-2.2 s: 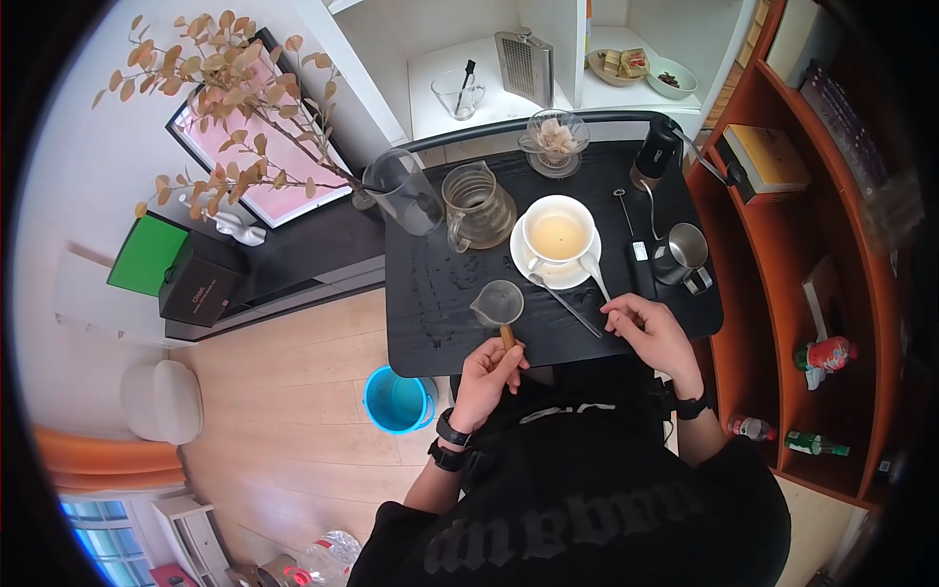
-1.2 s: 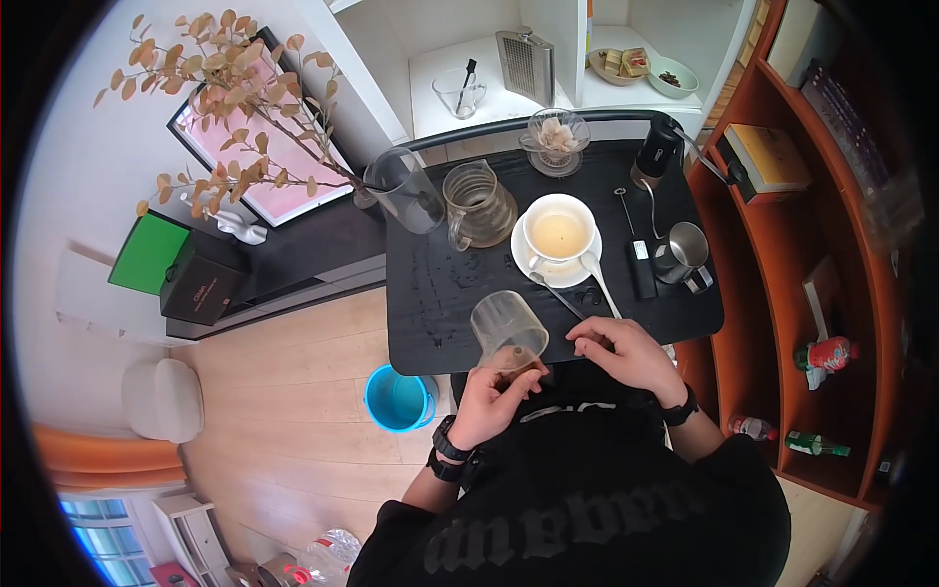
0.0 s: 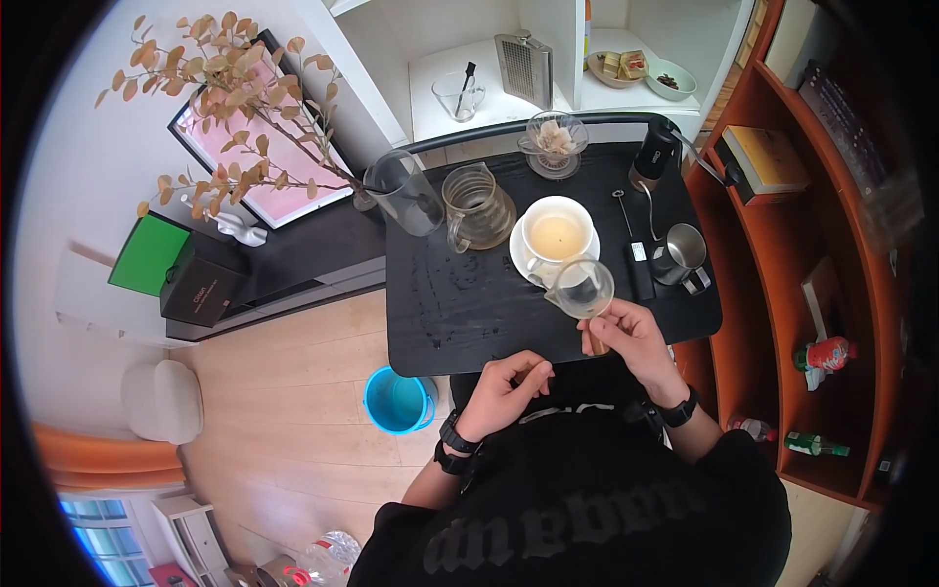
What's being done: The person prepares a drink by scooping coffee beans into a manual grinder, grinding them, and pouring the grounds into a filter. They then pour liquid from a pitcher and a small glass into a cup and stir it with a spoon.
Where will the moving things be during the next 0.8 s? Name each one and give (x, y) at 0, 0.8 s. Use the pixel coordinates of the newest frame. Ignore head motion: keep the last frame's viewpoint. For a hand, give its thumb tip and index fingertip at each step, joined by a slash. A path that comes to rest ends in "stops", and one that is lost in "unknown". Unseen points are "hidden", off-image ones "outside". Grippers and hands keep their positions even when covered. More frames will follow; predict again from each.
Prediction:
small glass cup with wooden handle: (582, 289) (547, 321)
left hand: (547, 368)/(550, 377) (521, 349)/(529, 356)
right hand: (593, 319)/(583, 329) (572, 345)/(567, 345)

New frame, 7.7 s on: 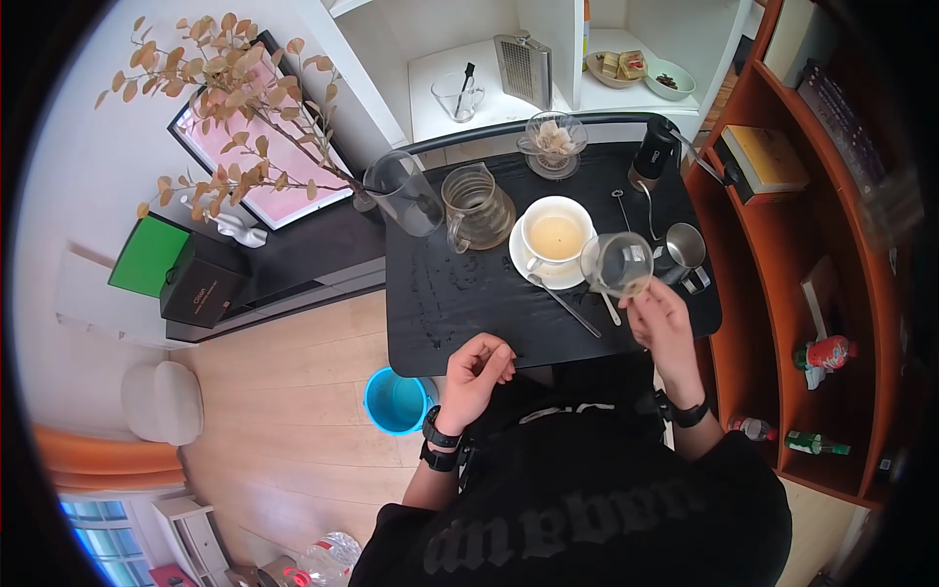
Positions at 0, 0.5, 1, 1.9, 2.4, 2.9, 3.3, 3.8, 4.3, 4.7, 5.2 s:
small glass cup with wooden handle: (619, 266) (607, 268) (631, 208) (593, 187) stops
ribbed glass coffee pitcher: (477, 208) (477, 208) (477, 208) (477, 208) (477, 208) (476, 218) (464, 244) (454, 273) (438, 295) (435, 314) (420, 320)
right hand: (636, 291)/(626, 303) (628, 295)/(617, 311) (651, 235)/(631, 248) (603, 215)/(601, 209) (643, 276)/(626, 261) (643, 309)/(626, 300) (639, 310)/(620, 303) (633, 313)/(614, 305) (630, 314)/(610, 306) (626, 316)/(607, 309) (625, 320)/(603, 316)

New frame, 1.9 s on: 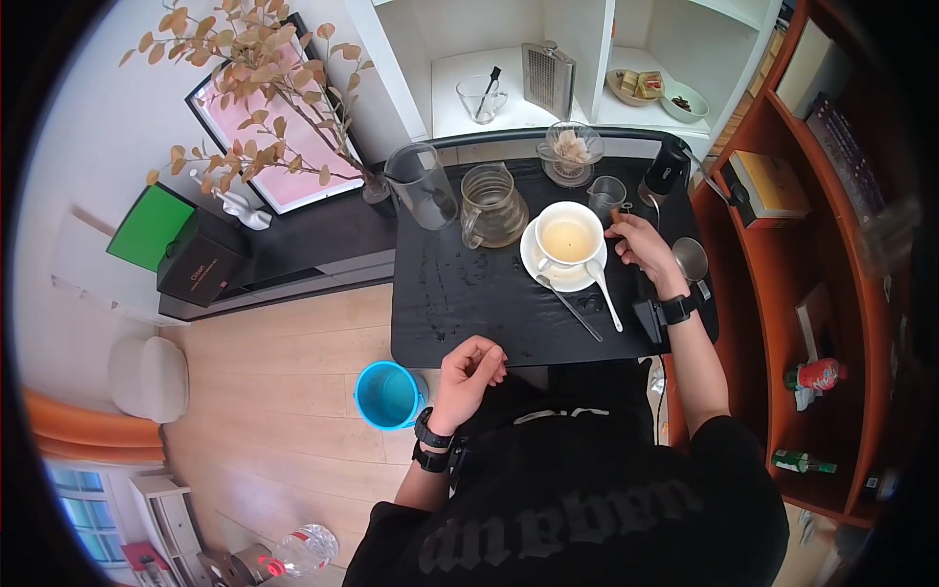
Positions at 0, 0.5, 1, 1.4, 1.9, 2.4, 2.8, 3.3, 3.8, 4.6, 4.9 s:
ribbed glass coffee pitcher: (493, 207) (493, 207) (494, 215) (481, 238) (474, 262) (459, 280) (456, 297) (441, 302) (436, 289) (423, 288) (428, 302)
left hand: (497, 350)/(503, 359) (470, 250)/(460, 240) (476, 223)/(489, 251) (458, 247)/(460, 281) (426, 275)/(424, 317) (415, 326)/(420, 366) (383, 337)/(387, 383) (367, 342)/(377, 385) (373, 341)/(386, 383) (395, 336)/(402, 365) (362, 342)/(369, 379)
right hand: (612, 225)/(610, 220) (649, 283)/(634, 268) (649, 313)/(632, 305) (645, 314)/(627, 307) (639, 317)/(621, 308) (636, 317)/(617, 308) (632, 319)/(614, 311) (632, 322)/(610, 317) (631, 324)/(609, 323) stops

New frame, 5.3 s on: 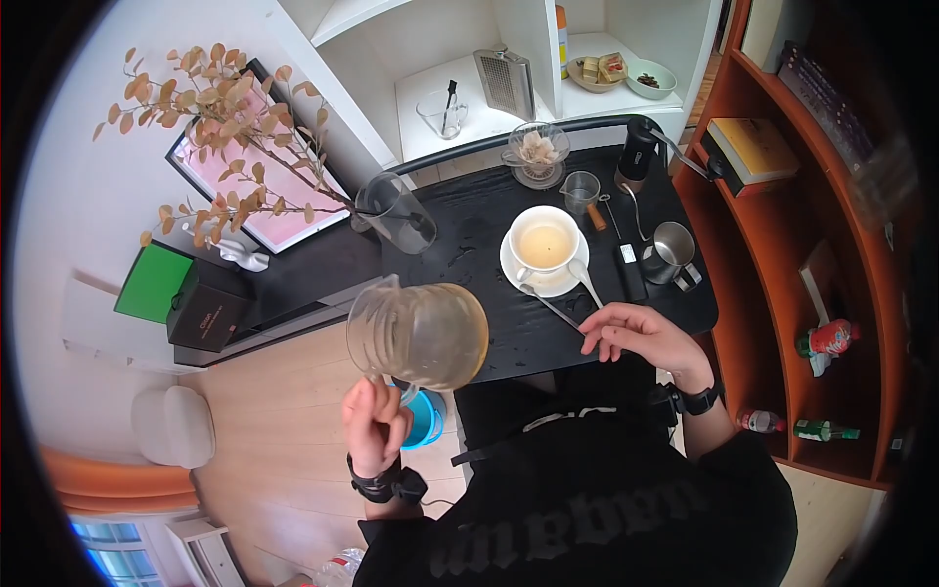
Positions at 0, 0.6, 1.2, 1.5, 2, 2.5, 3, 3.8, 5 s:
small glass cup with wooden handle: (581, 192) (581, 192) (581, 192) (581, 192) (580, 194) (590, 208) (598, 224) stops
ribbed glass coffee pitcher: (418, 335) (420, 298) (448, 272) (447, 273) (447, 273) (447, 273) (445, 277) (464, 265) (495, 239)
left hand: (362, 381)/(376, 413) (393, 331)/(406, 357) (430, 293)/(442, 318) (431, 316)/(425, 302) (404, 372)/(412, 363) (426, 341)/(418, 323) (423, 303)/(443, 325) (434, 262)/(431, 306) (527, 228)/(481, 249)
right hand: (603, 331)/(583, 330) (601, 335)/(581, 332) (611, 315)/(594, 301) (621, 253)/(619, 237) (601, 212)/(593, 221) (605, 237)/(599, 234) (614, 263)/(610, 252) (619, 303)/(610, 286) unknown

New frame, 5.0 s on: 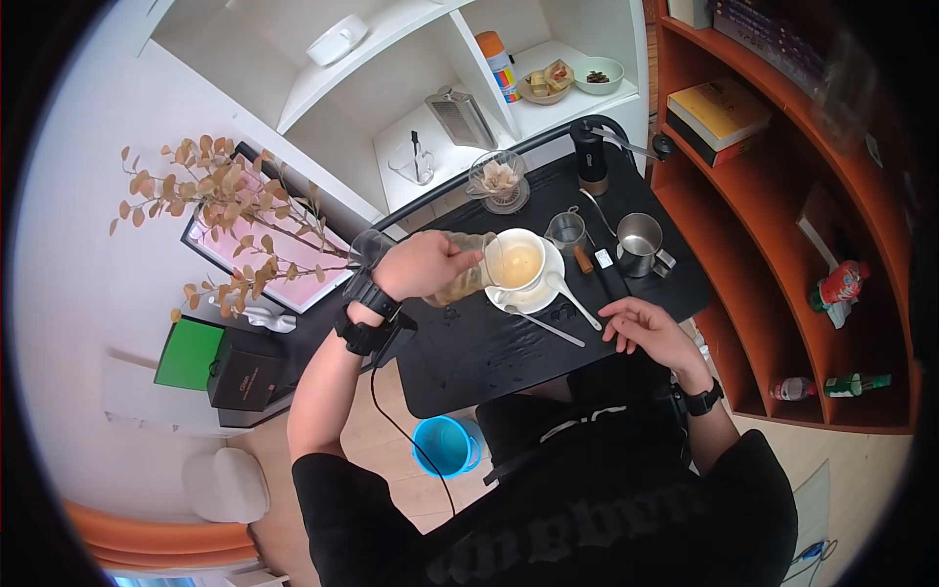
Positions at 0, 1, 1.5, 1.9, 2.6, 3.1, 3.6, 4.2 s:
small glass cup with wooden handle: (566, 233) (566, 233) (560, 224) (551, 227) (545, 227) (561, 226) stops
ribbed glass coffee pitcher: (458, 271) (429, 301) (439, 301) stops
left hand: (480, 256)/(446, 283) (395, 319)/(408, 351) (409, 322)/(426, 345) (408, 344)/(404, 343) (427, 354)/(412, 353) (429, 358)/(414, 356) (426, 361)/(413, 358) (420, 362)/(412, 359)

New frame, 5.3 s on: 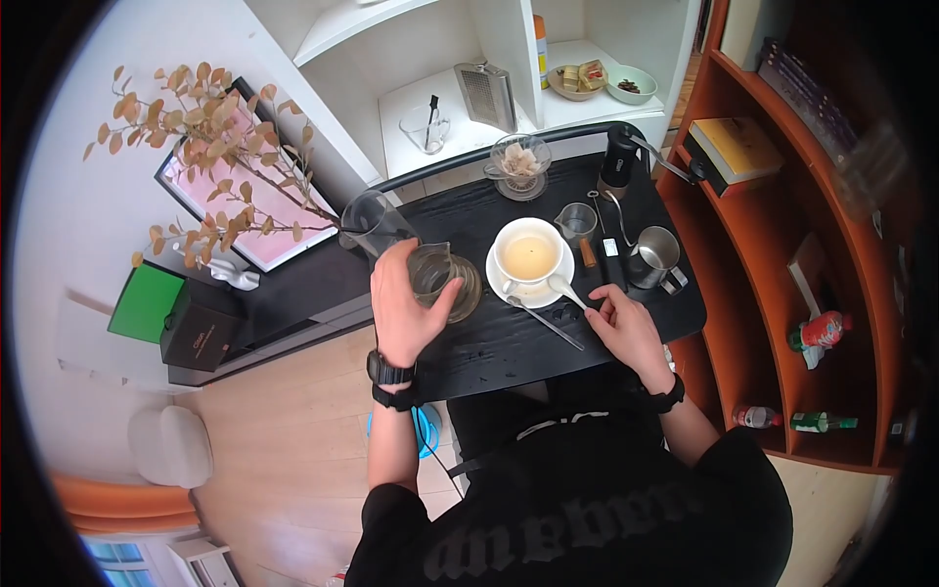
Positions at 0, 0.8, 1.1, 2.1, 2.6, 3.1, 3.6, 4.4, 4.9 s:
ribbed glass coffee pitcher: (445, 283) (455, 265) stops
left hand: (452, 282)/(415, 244) (462, 242)/(442, 222) stops
right hand: (592, 314)/(597, 301) (602, 338)/(603, 327) (601, 340)/(599, 330) (687, 296)/(698, 277) (679, 276)/(667, 283) (674, 273)/(672, 297) (681, 276)/(683, 299) (677, 263)/(677, 279) (679, 260)/(678, 254)

